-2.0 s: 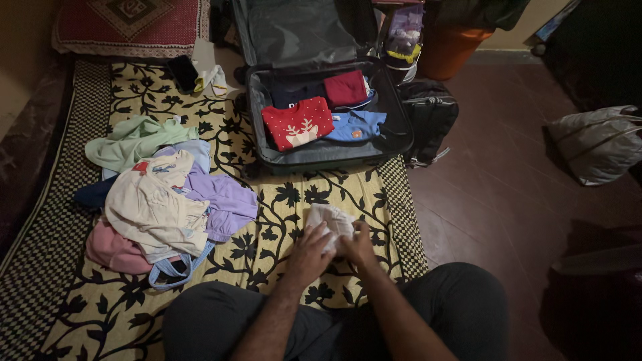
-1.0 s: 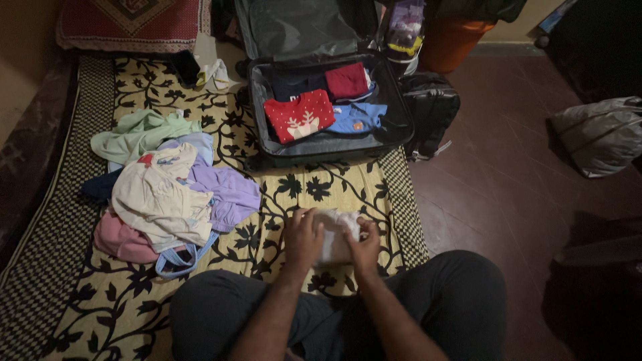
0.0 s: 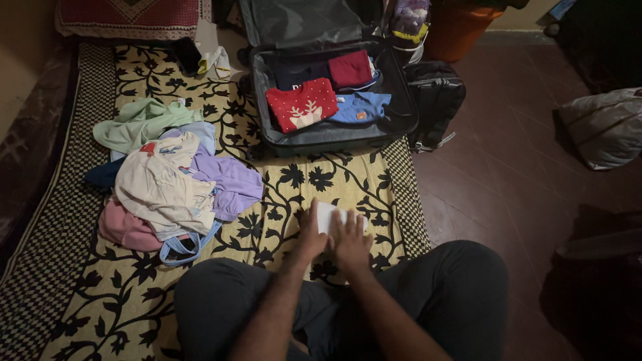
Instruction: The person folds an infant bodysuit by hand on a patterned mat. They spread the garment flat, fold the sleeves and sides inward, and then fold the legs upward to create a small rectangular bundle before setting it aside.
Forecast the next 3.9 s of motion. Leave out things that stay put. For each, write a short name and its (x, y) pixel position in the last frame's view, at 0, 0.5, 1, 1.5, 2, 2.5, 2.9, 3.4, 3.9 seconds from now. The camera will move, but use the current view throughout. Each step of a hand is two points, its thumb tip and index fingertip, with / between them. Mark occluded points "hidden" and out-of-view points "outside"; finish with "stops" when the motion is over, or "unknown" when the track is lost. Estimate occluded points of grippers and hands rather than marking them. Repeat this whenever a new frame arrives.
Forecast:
small pale grey garment: (335, 219) (336, 218) (336, 224) (337, 227) (334, 234) (352, 226) (329, 225) (339, 231) (339, 225)
left hand: (327, 234)/(312, 198) (331, 229)/(325, 208) (328, 231)/(322, 208) (321, 232)/(313, 227) (325, 243)/(301, 224) (318, 232)/(294, 220) (323, 243)/(318, 229) (315, 249)/(303, 219) (326, 257)/(321, 228)
right hand: (329, 237)/(339, 213) (328, 240)/(332, 214) (325, 237)/(347, 218) (320, 263)/(334, 220) (324, 272)/(331, 228) (361, 240)/(363, 217) (344, 238)/(347, 225) (351, 243)/(365, 222) (322, 262)/(344, 228)

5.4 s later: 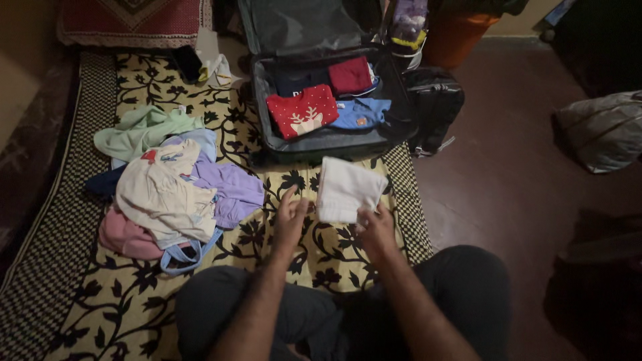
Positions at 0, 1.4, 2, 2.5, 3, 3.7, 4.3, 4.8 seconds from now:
small pale grey garment: (350, 192) (356, 121) stops
cream printed infant bodysuit: (166, 192) (166, 192) (166, 192) (166, 192) (162, 213) (312, 243) (327, 229) (339, 235)
left hand: (307, 198)/(294, 184) (321, 257)/(328, 225) (326, 270)/(325, 231) (232, 233)/(218, 219) (214, 231)/(178, 225) (347, 282)/(355, 275) (328, 274)/(315, 248) (328, 272)/(323, 252)
right hand: (363, 212)/(367, 198) (376, 130)/(377, 127) (384, 230)/(382, 216) (382, 248)/(379, 235) (381, 247)/(379, 235) (360, 287)/(345, 253) (421, 220)/(398, 221) (412, 230)/(407, 225)

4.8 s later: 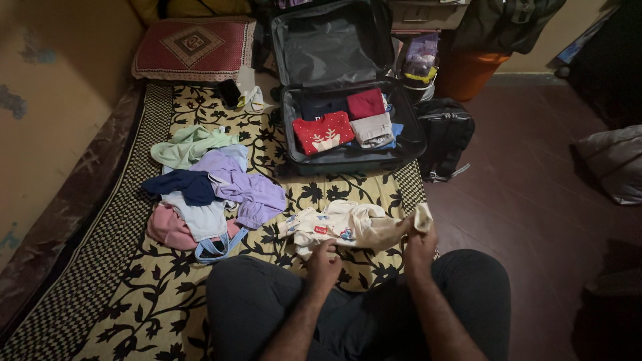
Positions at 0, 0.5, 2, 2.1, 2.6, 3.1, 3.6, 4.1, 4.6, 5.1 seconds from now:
cream printed infant bodysuit: (349, 227) (328, 261) (335, 232) (340, 211) (354, 213) (352, 237) (352, 219) (374, 227) (358, 238) (353, 248)
left hand: (338, 259)/(334, 242) (333, 249)/(334, 241) (291, 225)/(276, 212) (289, 211)/(270, 192) (296, 213)/(296, 213) (322, 241)/(319, 237) (282, 223)/(284, 216) (325, 243)/(321, 227) (367, 279)/(361, 245) (329, 230)/(321, 217)
right hand: (413, 221)/(410, 218) (358, 275)/(340, 273) (423, 207)/(421, 205) (440, 183)/(437, 180) (433, 205)/(427, 202) (416, 222)/(411, 221) (464, 208)/(464, 200) (438, 203)/(430, 199) (406, 229)/(389, 214) (398, 230)/(390, 217)

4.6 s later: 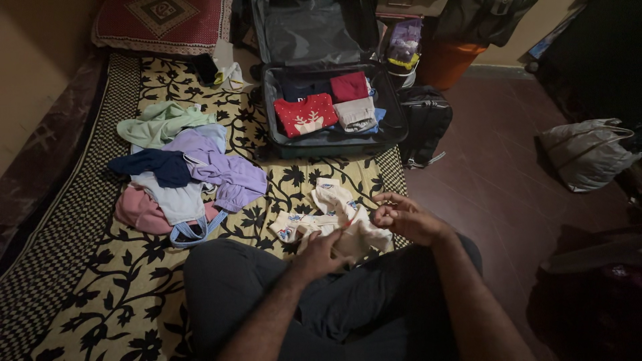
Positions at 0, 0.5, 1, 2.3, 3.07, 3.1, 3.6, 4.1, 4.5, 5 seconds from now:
cream printed infant bodysuit: (341, 223) (336, 233) (335, 222) (362, 241) (350, 196) (350, 197) (356, 196) (375, 199) (391, 204) (356, 211)
left hand: (350, 263)/(344, 230) (313, 215)/(305, 201) (342, 240)/(342, 220) (327, 231)/(331, 233) (259, 196)/(258, 190) (259, 196)/(257, 190) (259, 198)/(257, 187) (291, 201)/(286, 194) (306, 208)/(297, 209) (267, 193)/(267, 188)
right hand: (391, 213)/(374, 198) (382, 214)/(374, 202) (339, 255)/(338, 237) (410, 209)/(397, 212) (439, 181)/(434, 183) (437, 182)/(432, 182) (436, 183)/(437, 168) (463, 188)/(487, 167) (458, 190)/(491, 168) (439, 188)/(434, 180)

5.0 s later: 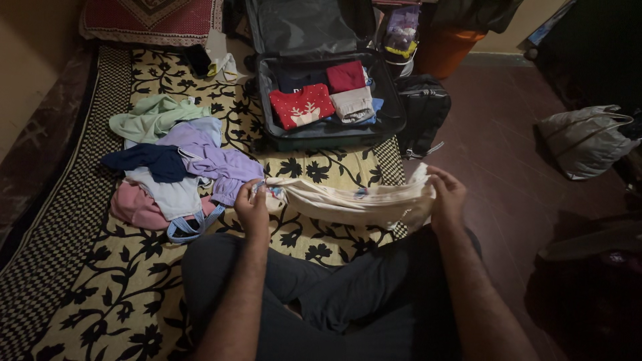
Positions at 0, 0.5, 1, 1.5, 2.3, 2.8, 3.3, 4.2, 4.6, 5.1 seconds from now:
cream printed infant bodysuit: (351, 203) (359, 191) (344, 227) (351, 225) (320, 228) (331, 213) (327, 225) (386, 140) (378, 170) (339, 209)
left hand: (261, 186)/(261, 181) (265, 188)/(269, 181) (329, 223)/(318, 193) (341, 244)/(341, 219) (289, 201)/(285, 196) (297, 205)/(293, 197) (284, 201)/(285, 206) (314, 132)/(315, 134) (304, 156)/(310, 163) (284, 206)/(281, 202)
right hand: (434, 177)/(429, 170) (438, 178)/(445, 165) (416, 192)/(399, 203) (415, 194)/(390, 204) (359, 234)/(354, 219) (393, 195)/(389, 193) (382, 196)/(385, 192) (465, 119)/(456, 111) (439, 109)/(451, 84) (367, 214)/(356, 195)

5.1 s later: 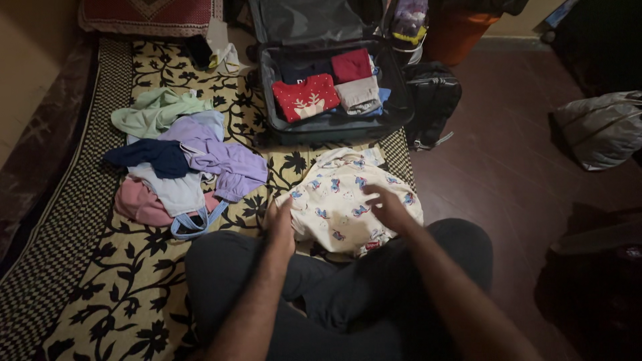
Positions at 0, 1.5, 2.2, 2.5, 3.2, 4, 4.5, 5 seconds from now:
cream printed infant bodysuit: (346, 204) (374, 196) (370, 200) (371, 198) (376, 200) (373, 200) stops
left hand: (290, 200)/(287, 195) (346, 244)/(348, 237) (348, 230)/(331, 212) (341, 231)/(333, 211) (349, 227)/(334, 207) (349, 234)/(345, 226) (335, 226)/(333, 217) (331, 229)/(327, 212)
right hand: (375, 209)/(363, 190) (335, 236)/(336, 225) (339, 229)/(333, 219) (339, 227)/(339, 207) (343, 227)/(337, 214) (347, 223)/(340, 217) (340, 224)/(338, 225) (327, 237)/(330, 224)

